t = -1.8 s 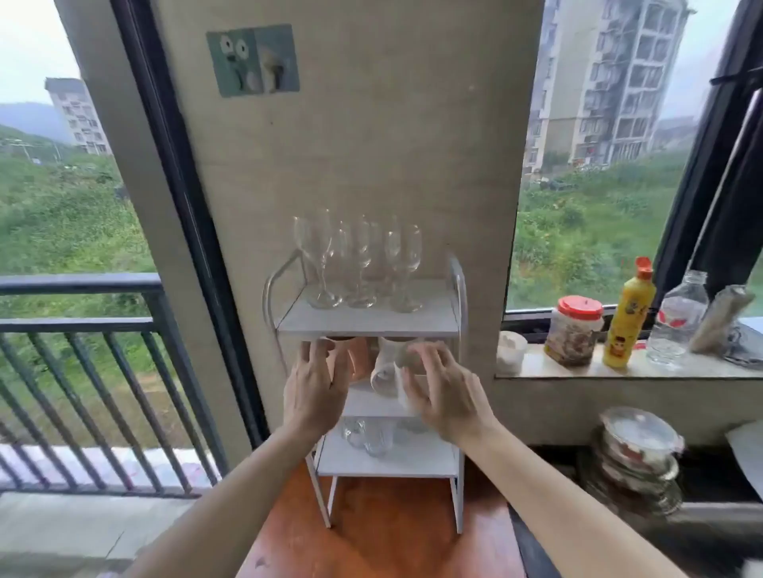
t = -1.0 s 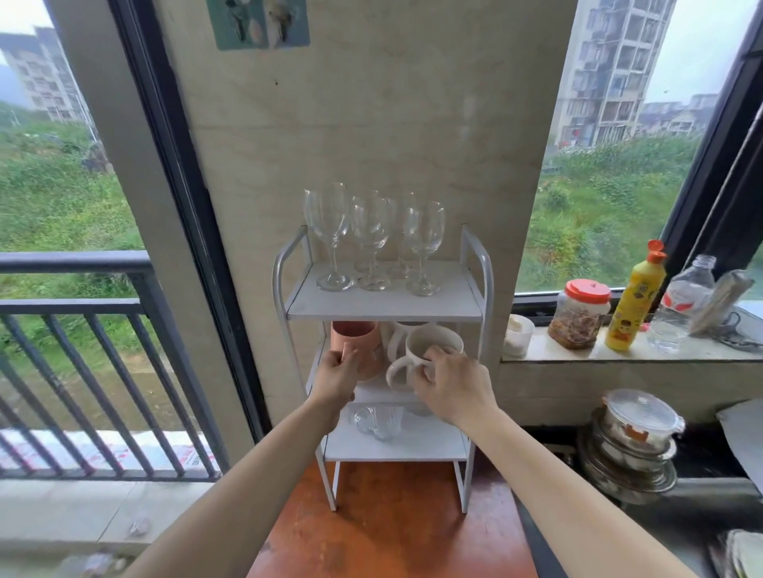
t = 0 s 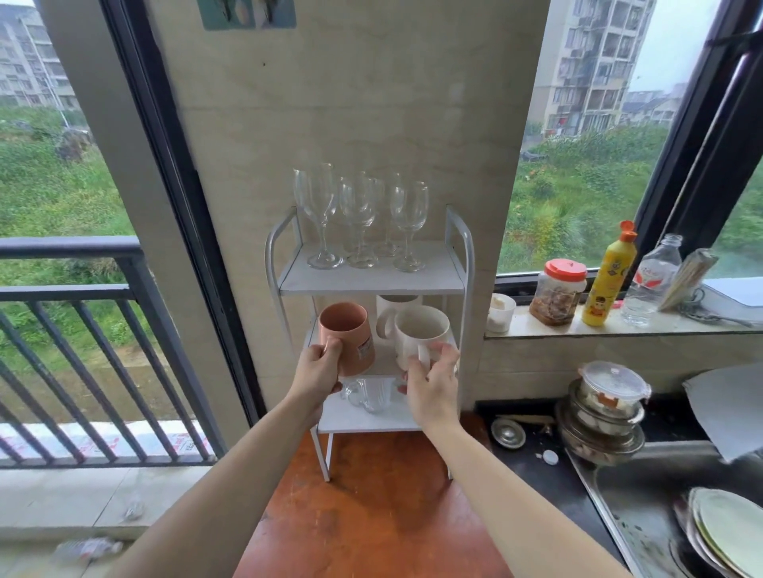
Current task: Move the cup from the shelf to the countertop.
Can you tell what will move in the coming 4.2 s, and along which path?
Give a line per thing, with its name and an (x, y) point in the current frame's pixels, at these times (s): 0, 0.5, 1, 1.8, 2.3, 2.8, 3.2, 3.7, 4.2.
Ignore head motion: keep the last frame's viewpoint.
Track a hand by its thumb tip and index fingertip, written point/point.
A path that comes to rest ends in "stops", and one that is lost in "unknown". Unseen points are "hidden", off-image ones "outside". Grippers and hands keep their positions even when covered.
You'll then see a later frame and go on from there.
pink ceramic mug: (347, 338) (351, 383) (511, 465) hidden hidden hidden hidden hidden hidden
white mug with orange print: (422, 336) (421, 379) (631, 512) hidden hidden hidden hidden hidden hidden
left hand: (334, 337)/(339, 351) (335, 381)/(343, 407) (486, 456)/(493, 488) unknown
right hand: (414, 354)/(428, 348) (434, 384)/(443, 405) (661, 533)/(642, 563) unknown

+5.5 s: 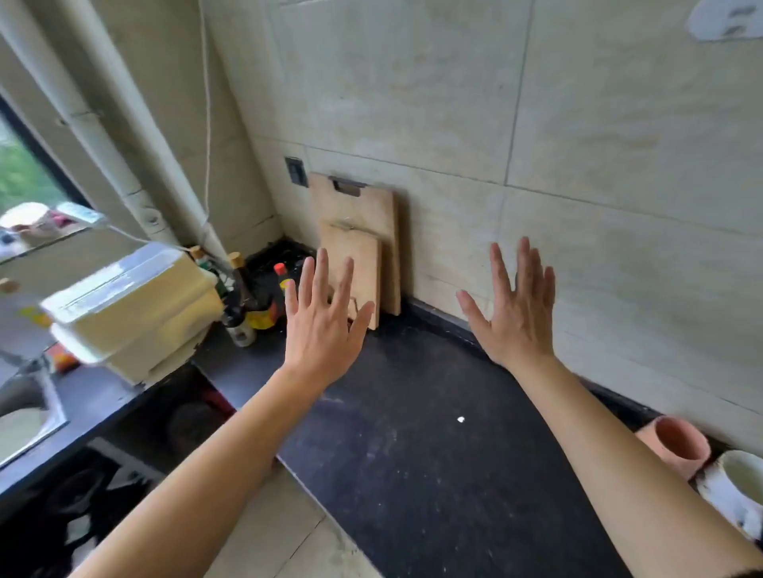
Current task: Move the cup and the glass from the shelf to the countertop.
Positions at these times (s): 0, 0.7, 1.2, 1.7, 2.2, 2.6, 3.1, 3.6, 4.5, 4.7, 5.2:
right hand: (465, 291)/(499, 245) outside outside outside outside outside outside outside outside outside outside

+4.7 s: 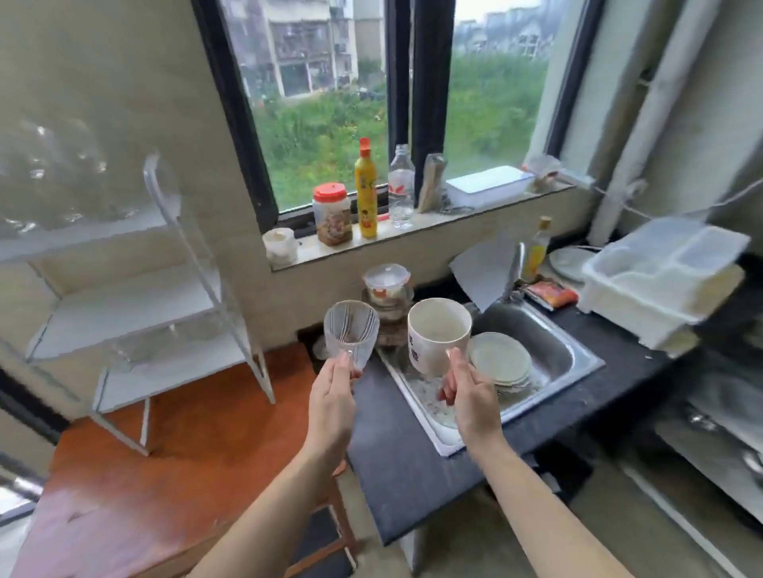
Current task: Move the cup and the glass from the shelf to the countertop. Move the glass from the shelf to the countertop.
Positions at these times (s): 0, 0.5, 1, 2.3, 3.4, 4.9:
white mug with dark print: (439, 336) outside outside outside outside hidden
ribbed glass mug: (351, 334) outside outside outside outside outside
left hand: (343, 354)/(363, 375) outside outside outside outside outside
right hand: (453, 351)/(456, 396) outside outside outside outside outside

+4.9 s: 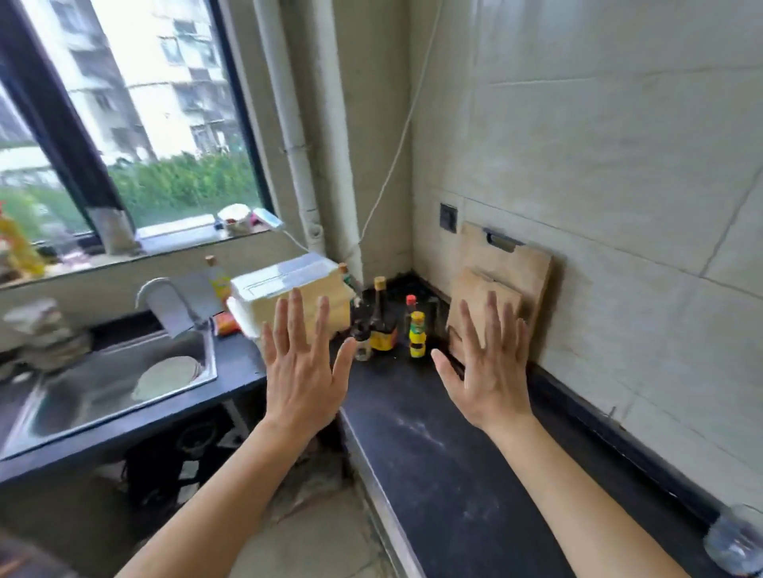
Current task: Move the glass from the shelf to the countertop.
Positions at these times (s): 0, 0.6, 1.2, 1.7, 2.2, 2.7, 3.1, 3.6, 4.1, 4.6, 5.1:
left hand: (349, 343)/(322, 302) outside outside outside outside outside outside outside outside outside outside
right hand: (438, 352)/(464, 302) outside outside outside outside outside outside outside outside outside outside

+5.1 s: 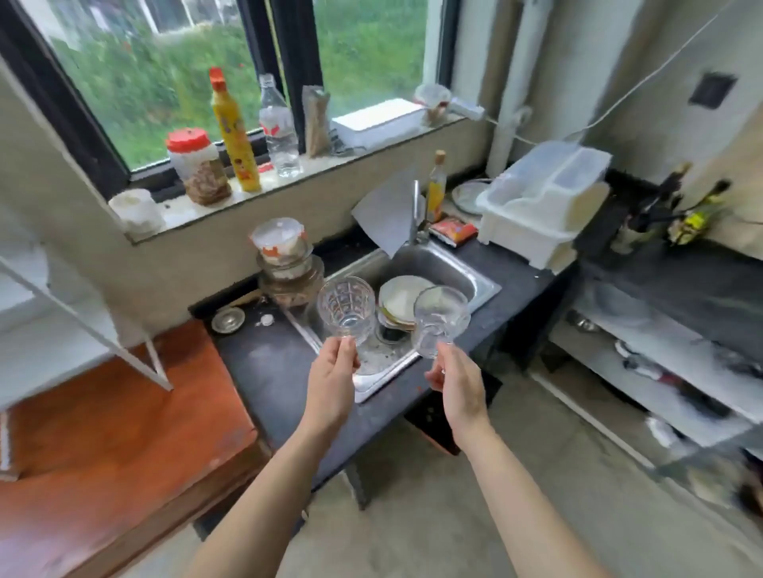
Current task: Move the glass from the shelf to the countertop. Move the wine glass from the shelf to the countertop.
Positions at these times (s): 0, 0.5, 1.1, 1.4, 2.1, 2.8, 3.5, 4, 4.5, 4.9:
grid-patterned glass mug: (348, 310) (717, 286) outside outside outside outside outside outside hidden hidden
smooth flared glass mug: (439, 319) outside outside outside outside outside outside outside hidden hidden
left hand: (349, 337)/(358, 359) (721, 306)/(703, 336) outside outside outside outside outside outside outside outside
right hand: (442, 343)/(440, 371) outside outside outside outside outside outside outside outside outside

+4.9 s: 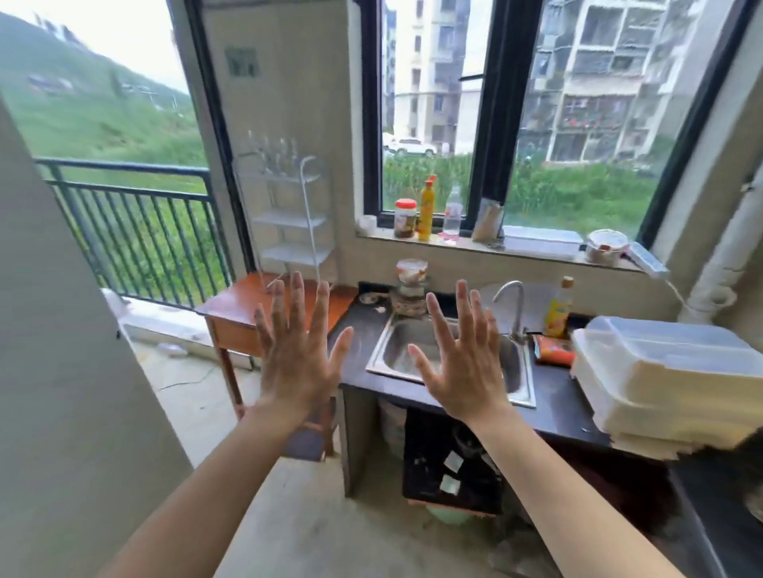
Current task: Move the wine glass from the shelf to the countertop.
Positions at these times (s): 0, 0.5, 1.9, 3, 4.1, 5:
tall clear wine glass: hidden (260, 151) (260, 151) (253, 179) (471, 342) hidden
small clear wine glass: hidden (291, 158) (291, 158) (304, 170) (525, 442) hidden
left hand: (347, 331)/(319, 285) (264, 264)/(244, 241) (262, 132)/(256, 129) (252, 161)/(247, 162) (474, 325)/(492, 306) unknown
right hand: (412, 350)/(434, 296) (310, 274)/(321, 242) (272, 143)/(287, 135) (287, 160)/(305, 147) (491, 388)/(562, 411) unknown

